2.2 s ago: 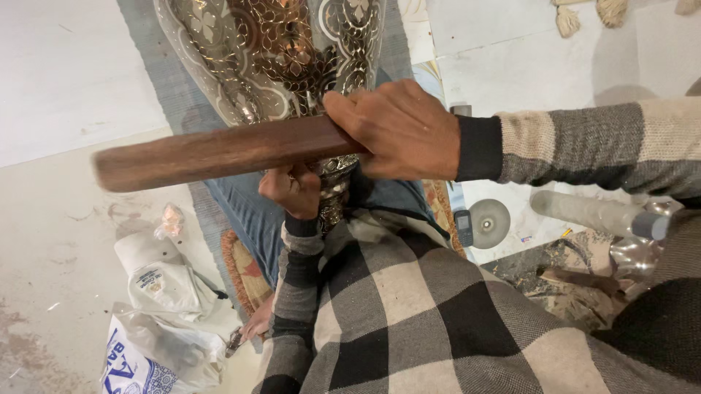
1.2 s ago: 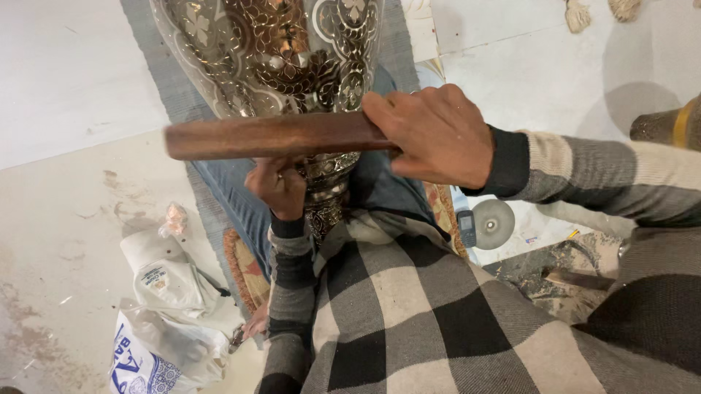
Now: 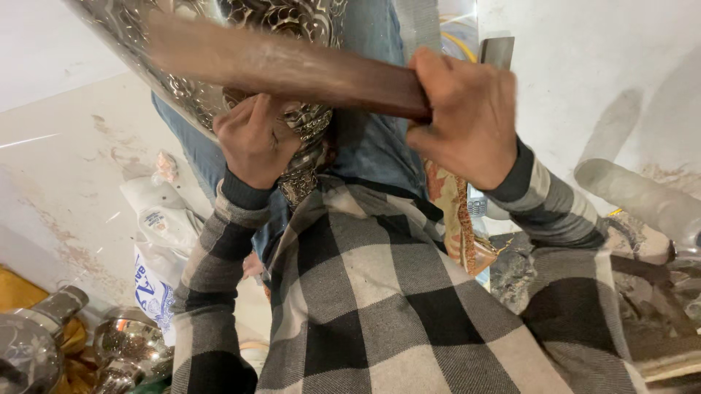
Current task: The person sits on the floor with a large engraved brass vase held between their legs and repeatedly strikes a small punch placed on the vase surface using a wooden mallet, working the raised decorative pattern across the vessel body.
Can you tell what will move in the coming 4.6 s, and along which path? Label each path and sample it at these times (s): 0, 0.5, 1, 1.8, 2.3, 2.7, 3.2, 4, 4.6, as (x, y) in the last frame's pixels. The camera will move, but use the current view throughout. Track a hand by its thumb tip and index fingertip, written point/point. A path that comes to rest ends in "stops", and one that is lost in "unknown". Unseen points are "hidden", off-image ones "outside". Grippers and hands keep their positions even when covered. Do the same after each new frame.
wooden mallet stick: (307, 74) (303, 40) (269, 118) (234, 108) (199, 110) (185, 115) (222, 87) (328, 39) (267, 33)
small metal punch: (266, 86) (271, 95) hidden hidden hidden hidden hidden (226, 80) (254, 99)
large engraved brass vase: (241, 49) (229, 40) (229, 40) (229, 40) (229, 40) (229, 40) (229, 40) (213, 38) (186, 37)
left hand: (271, 114)/(280, 83) (257, 100)/(262, 76) (266, 112)/(254, 104) (253, 113)/(249, 101) (251, 123)/(248, 99) (256, 123)/(253, 98) (245, 114)/(239, 87) (240, 85)/(227, 64) (234, 109)/(235, 90)
right hand: (412, 115)/(420, 86) (381, 110)/(395, 77) (373, 112)/(364, 80) (344, 112)/(334, 76) (332, 117)/(319, 78) (329, 110)/(321, 82) (339, 103)/(332, 71) (330, 135)/(343, 115) (334, 110)/(353, 91)

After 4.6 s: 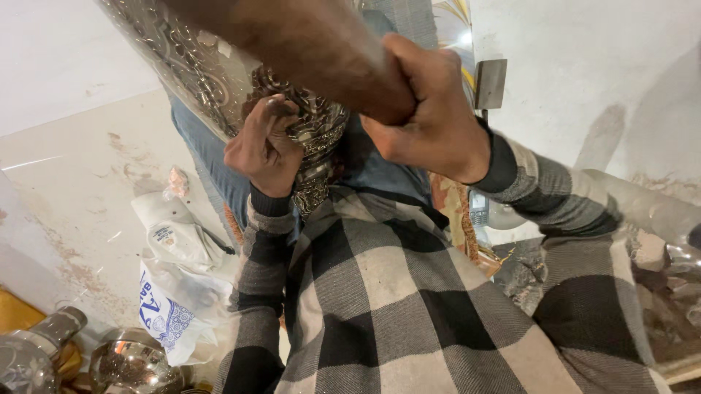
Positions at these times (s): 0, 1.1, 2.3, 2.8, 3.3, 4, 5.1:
wooden mallet stick: (312, 46) (268, 79) (312, 63) (333, 55) (363, 58) (321, 79) (161, 170)
small metal punch: (287, 107) hidden hidden (315, 93) (327, 95) (243, 118) hidden
large engraved brass vase: (257, 57) (257, 57) (257, 57) (257, 57) (257, 57) (234, 46) (234, 30)
left hand: (268, 116)/(271, 99) (272, 129)/(274, 95) (279, 125)/(294, 80) (281, 129)/(302, 87) (281, 112)/(308, 91) (253, 107)/(236, 101) (273, 120)/(253, 112)
right hand: (364, 112)/(383, 95) (373, 110)/(371, 73) (397, 121)/(404, 86) (392, 120)/(399, 99) (387, 129)/(397, 104) (359, 162)/(374, 135) (309, 132)/(298, 106)

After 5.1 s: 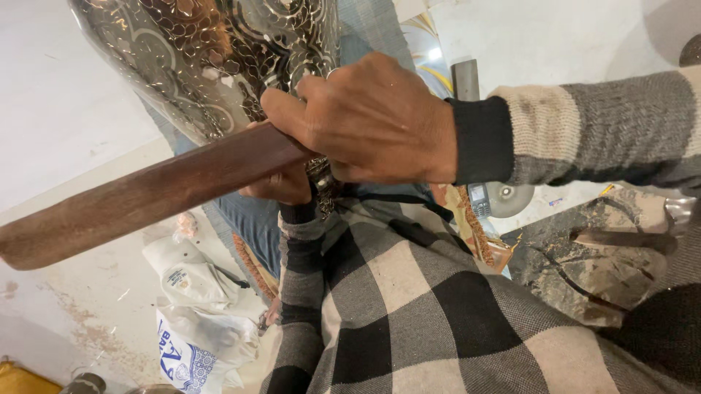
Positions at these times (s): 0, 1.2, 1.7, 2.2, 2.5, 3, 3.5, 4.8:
wooden mallet stick: (197, 177) (184, 151) (177, 160) (241, 135) (228, 172) (261, 150) (226, 159) (225, 133)
left hand: (281, 133)/(262, 130) (267, 136)/(258, 118) (270, 135)/(262, 122) (255, 146)/(239, 131) (275, 142)/(254, 127) (278, 143)/(264, 133) (269, 146)/(253, 133) (266, 148)/(260, 126)
right hand: (321, 129)/(310, 104) (317, 116)/(303, 94) (314, 132)/(294, 103) (349, 133)/(311, 97) (321, 144)/(308, 121) (331, 138)/(314, 110) (339, 138)/(307, 107) (333, 126)/(304, 95)

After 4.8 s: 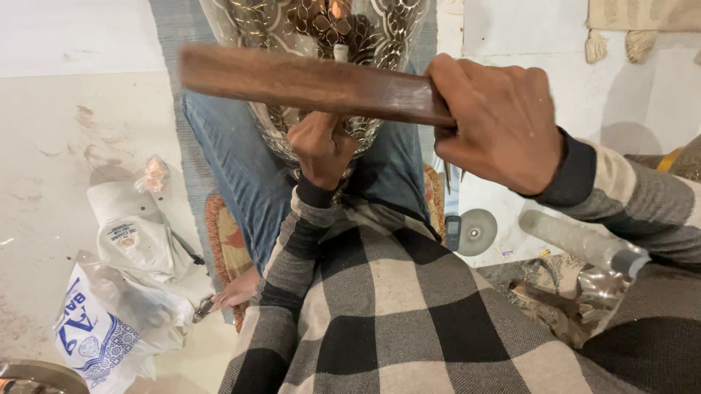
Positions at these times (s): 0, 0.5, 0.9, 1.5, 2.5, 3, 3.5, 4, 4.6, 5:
wooden mallet stick: (340, 89) (336, 66) (430, 78) (383, 40) (316, 97) (341, 90) (328, 90) (278, 104) (332, 88) (288, 103)
small metal punch: hidden (325, 102) (318, 101) (287, 88) hidden hidden hidden hidden hidden hidden
large engraved brass vase: (320, 55) (320, 55) (323, 63) (330, 45) (325, 26) stops
left hand: (333, 121)/(344, 98) (316, 106)/(320, 80) (319, 97)/(313, 75) (314, 85)/(292, 70) (321, 99)/(293, 84) (314, 99)/(297, 87) (324, 96)/(297, 85) (328, 96)/(299, 82) (324, 114)/(301, 87) (317, 119)/(306, 91)
right hand: (443, 120)/(443, 84) (428, 127)/(434, 92) (393, 162)/(407, 142) (408, 129)/(423, 108) (355, 79)/(392, 71) (359, 78)/(391, 63) (343, 84)/(389, 68) (354, 96)/(376, 74) (354, 81)/(388, 68) (360, 94)/(392, 75)

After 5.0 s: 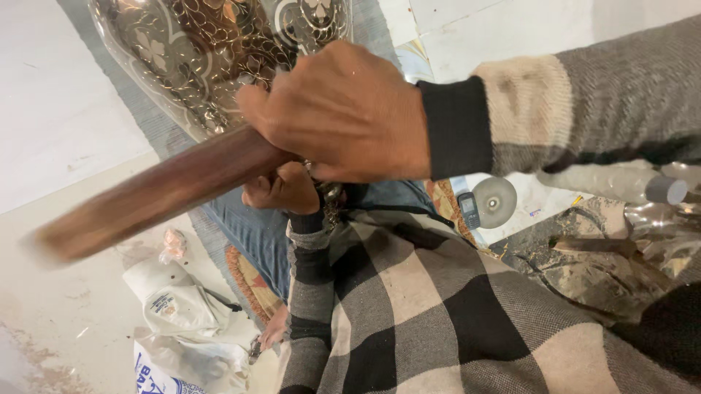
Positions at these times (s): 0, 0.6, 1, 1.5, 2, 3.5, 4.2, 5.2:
wooden mallet stick: (214, 169) (209, 171) (215, 168) (195, 183) (248, 165) (298, 152) (267, 166) (283, 156)
left hand: (273, 155)/(253, 133) (280, 159)/(256, 134) (281, 155)/(266, 136) (284, 155)/(269, 130) (279, 159)/(271, 141) (287, 160)/(280, 146) (281, 166)/(271, 151) (279, 164)/(283, 155)
right hand: (284, 131)/(304, 105) (309, 121)/(306, 100) (297, 133)/(295, 104) (298, 139)/(293, 105) (329, 120)/(324, 96) (369, 144)/(339, 102) (377, 144)/(359, 118) (373, 140)/(345, 101)

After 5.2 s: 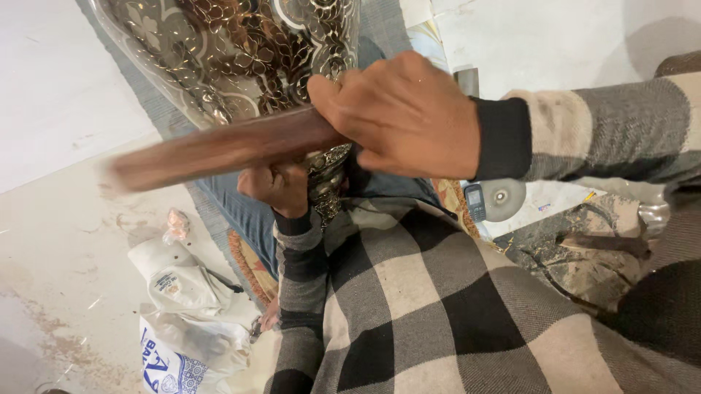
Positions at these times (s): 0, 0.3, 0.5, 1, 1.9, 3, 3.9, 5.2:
wooden mallet stick: (268, 140) (238, 133) (221, 127) (249, 119) (243, 81) (294, 75) (333, 96) (320, 90)
small metal punch: hidden hidden hidden hidden hidden (305, 117) (319, 121) (303, 127)
left hand: (273, 148)/(276, 138) (270, 152)/(273, 135) (271, 153)/(270, 128) (268, 145)/(279, 128) (272, 145)/(283, 123) (279, 142)/(290, 115) (291, 136)/(306, 111) (282, 148)/(293, 119)
right hand: (368, 126)/(335, 82) (358, 127)/(330, 83) (362, 127)/(328, 78) (373, 119)/(341, 75) (372, 126)/(364, 91) (387, 139)/(387, 112) (391, 149)/(396, 129) (385, 145)/(384, 124)

